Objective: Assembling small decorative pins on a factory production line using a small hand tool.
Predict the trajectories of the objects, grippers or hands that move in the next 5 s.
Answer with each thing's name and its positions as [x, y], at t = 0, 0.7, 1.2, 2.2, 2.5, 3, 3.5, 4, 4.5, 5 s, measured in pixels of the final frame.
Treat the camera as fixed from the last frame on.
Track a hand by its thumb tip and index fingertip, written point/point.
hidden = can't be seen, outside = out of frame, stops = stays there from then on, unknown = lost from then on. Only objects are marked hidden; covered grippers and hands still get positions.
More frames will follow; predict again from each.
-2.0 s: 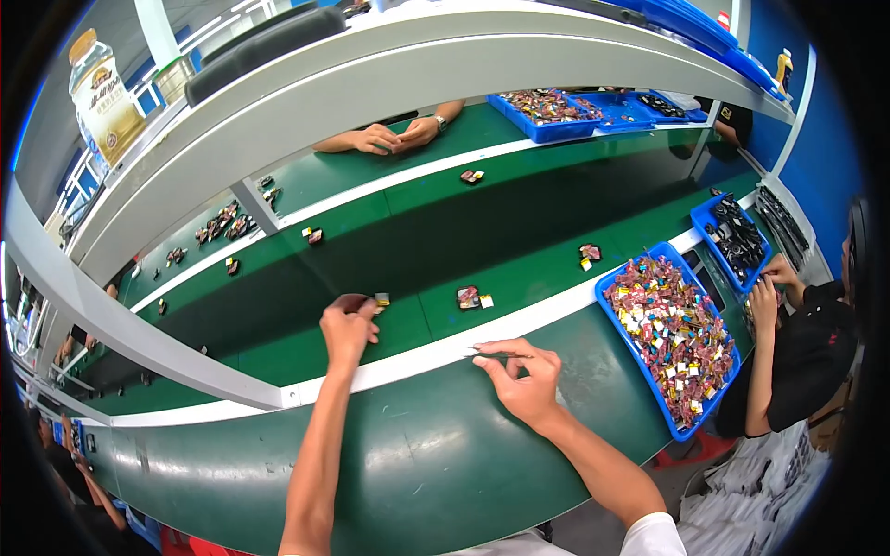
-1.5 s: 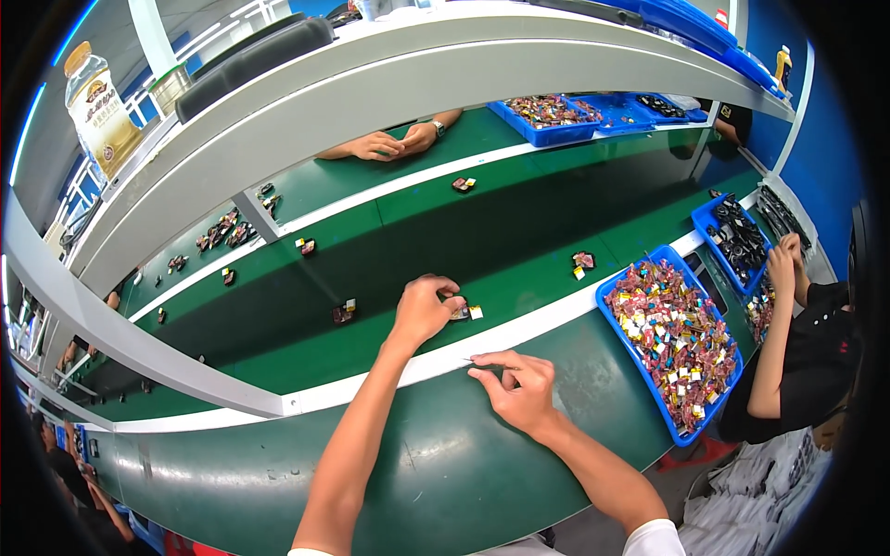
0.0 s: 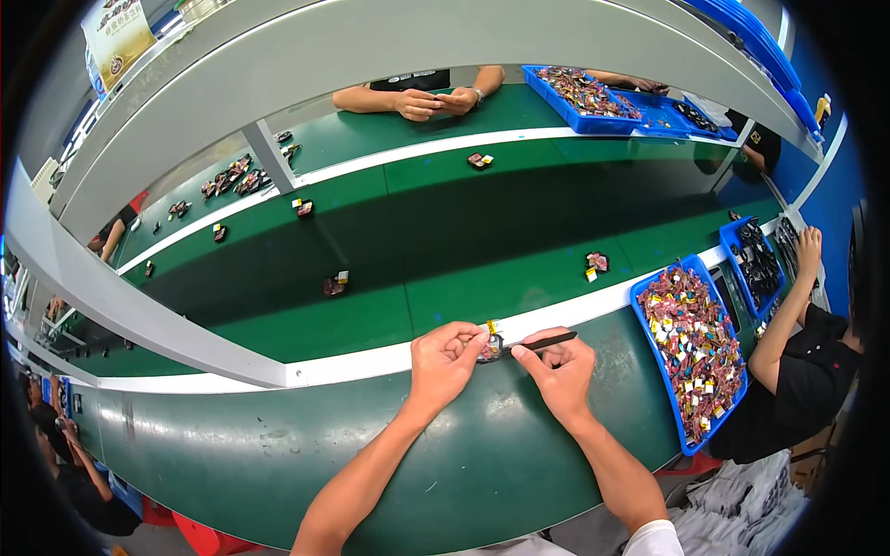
black tweezers: [542, 342] [544, 341] [549, 339] [542, 348] [540, 349] [532, 359] [526, 370] [518, 376] [541, 347] [532, 349]
small black-and-pink wired component: [489, 345] [492, 345] [500, 340] [502, 346] [502, 349] [497, 346] [496, 346] [504, 352] [471, 289] [416, 283]
small black-and-pink wired component: [595, 264] [595, 264] [595, 264] [595, 264] [595, 264] [595, 264] [595, 264] [595, 264] [595, 264] [503, 289]
left hand: [483, 335]/[482, 334] [484, 337]/[484, 335] [482, 341]/[490, 325] [480, 340]/[489, 332] [483, 341]/[491, 335] [477, 337]/[486, 333] [493, 349]/[489, 338] [489, 351]/[486, 343] [430, 283]/[425, 283] [483, 283]/[491, 274]
right hand: [519, 349]/[529, 343] [519, 349]/[527, 342] [528, 345]/[535, 336] [516, 355]/[524, 349] [514, 356]/[522, 350] [510, 361]/[517, 357] [503, 368]/[510, 369] [499, 372]/[502, 373] [517, 348]/[526, 338] [514, 348]/[521, 341]

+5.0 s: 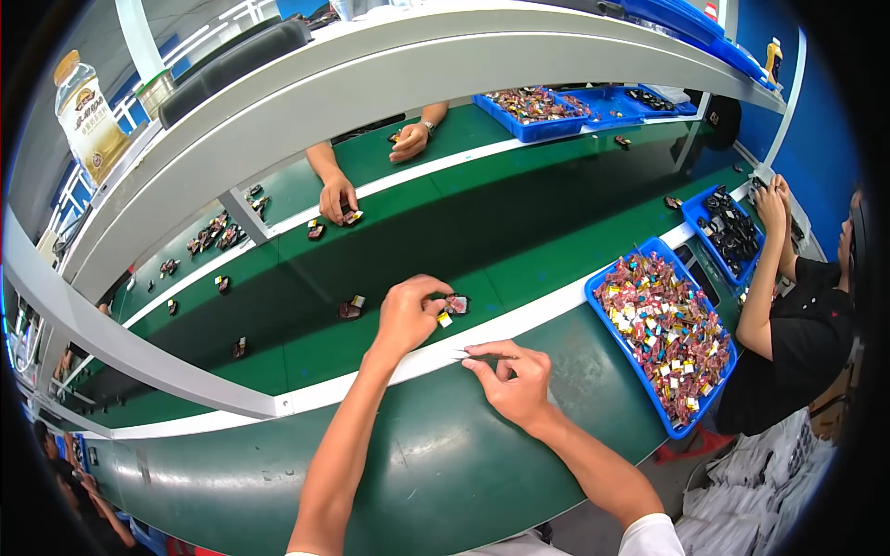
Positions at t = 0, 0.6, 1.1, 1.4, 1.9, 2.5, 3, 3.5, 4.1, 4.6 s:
black tweezers: [487, 357] [483, 357] [494, 344] [497, 345] [498, 345] [500, 345] [505, 342] [503, 349] [499, 356] [496, 362]
small black-and-pink wired component: [455, 306] [429, 309] [411, 339] [421, 348] [414, 348] [418, 349] [424, 344] [425, 345] [420, 347] [417, 346]
left hand: [440, 303]/[446, 294] [427, 310]/[424, 301] [425, 333]/[425, 324] [445, 344]/[443, 343] [445, 345]/[444, 346] [447, 346]/[446, 347] [447, 343]/[454, 339] stops

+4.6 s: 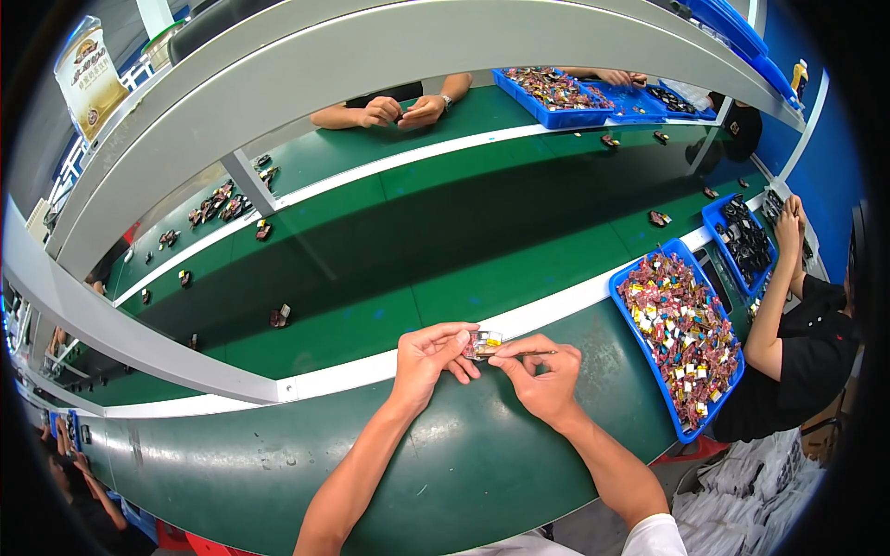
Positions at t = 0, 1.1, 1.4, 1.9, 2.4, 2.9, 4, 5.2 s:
black tweezers: [520, 354] [520, 353] [517, 357] [514, 362] [516, 363] [519, 345] [493, 367] [484, 360]
small black-and-pink wired component: [483, 345] [481, 342] [481, 343] [478, 344] [488, 343] [496, 335] [464, 347] [337, 319]
left hand: [468, 333]/[477, 328] [469, 334]/[474, 327] [468, 334]/[474, 330] [477, 342]/[475, 333] [479, 345]/[478, 335] [473, 338]/[475, 332] [456, 352]/[450, 340] [568, 233]/[564, 236]
right hand: [497, 355]/[503, 351] [497, 356]/[503, 352] [495, 358]/[500, 359] [491, 362]/[496, 360] [496, 363]/[501, 363] [507, 351]/[508, 348] [477, 369]/[480, 364] [469, 362]/[476, 352]

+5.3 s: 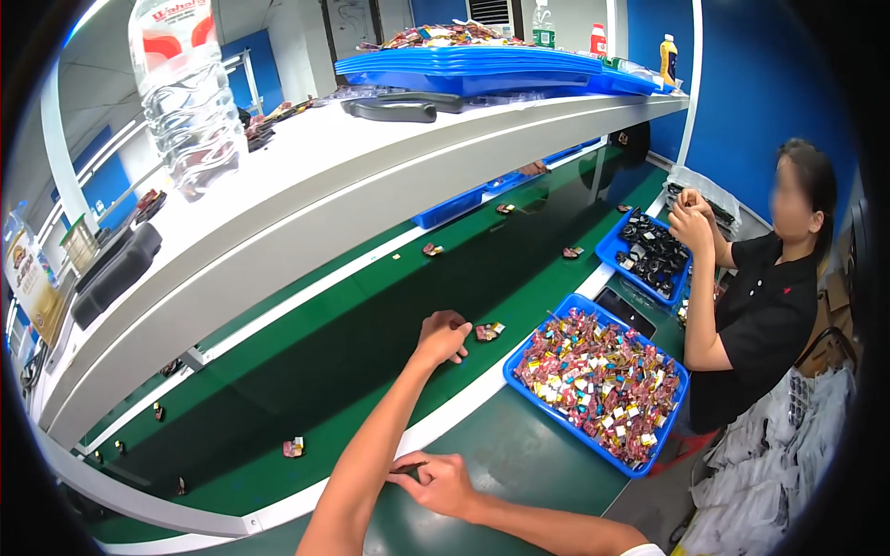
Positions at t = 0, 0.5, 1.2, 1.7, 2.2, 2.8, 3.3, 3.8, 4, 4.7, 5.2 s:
black tweezers: [407, 467] [403, 467] [424, 449] [435, 447] [431, 448] [434, 442] [436, 447] [437, 454] [436, 455] [435, 455] [430, 462]
small black-and-pink wired component: [488, 332] [465, 340] [340, 477] [343, 473] [352, 470] [361, 470] [368, 470] [373, 470] [374, 470] [381, 468] [385, 465]
left hand: [465, 326]/[464, 330] [458, 335]/[451, 342] [370, 450]/[370, 450] [382, 452]/[382, 453] [384, 454]/[384, 453] [388, 455]/[387, 453] stops
right hand: [393, 472]/[396, 463] [390, 474]/[394, 464] [408, 460]/[412, 452] [417, 457]/[423, 449] [415, 459]/[420, 450] [418, 458]/[420, 449] [418, 460]/[421, 450] [416, 464]/[422, 460] [413, 465]/[419, 461] stops

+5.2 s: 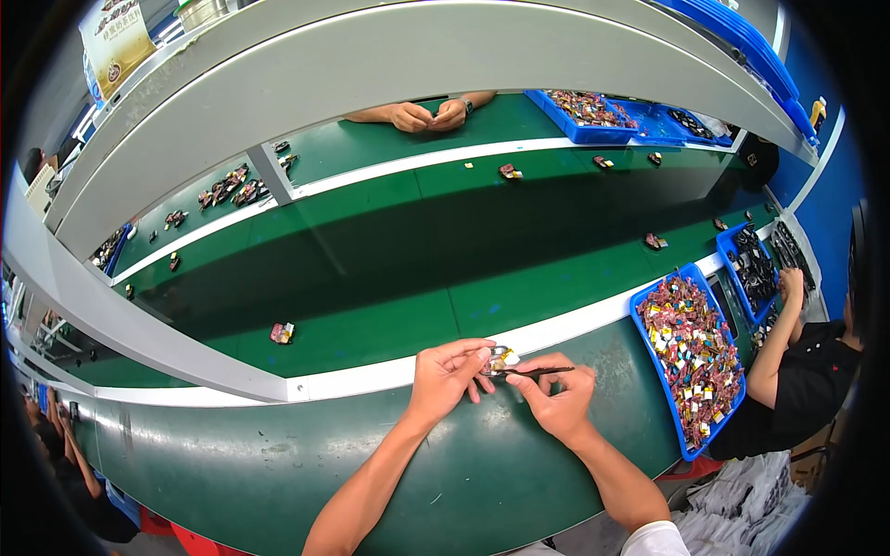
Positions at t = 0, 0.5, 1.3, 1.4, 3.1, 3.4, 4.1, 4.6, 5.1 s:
black tweezers: [538, 371] [532, 377] [533, 364] [533, 364] [527, 362] [535, 342] [547, 316] [541, 328] [544, 328]
small black-and-pink wired component: [501, 360] [493, 364] [470, 377] [470, 377] [320, 342] stops
left hand: [486, 352]/[494, 344] [489, 356]/[496, 347] [500, 338]/[503, 334] [500, 338]/[502, 334] [427, 347]/[417, 337] [472, 364]/[466, 363] [486, 363]/[478, 371] stops
right hand: [513, 375]/[521, 368] [510, 376]/[516, 373] [521, 363]/[523, 364] [521, 363]/[523, 364] [504, 365]/[510, 362] [524, 346]/[527, 340] [536, 319]/[536, 308] [524, 333]/[527, 321] [526, 334]/[530, 321]

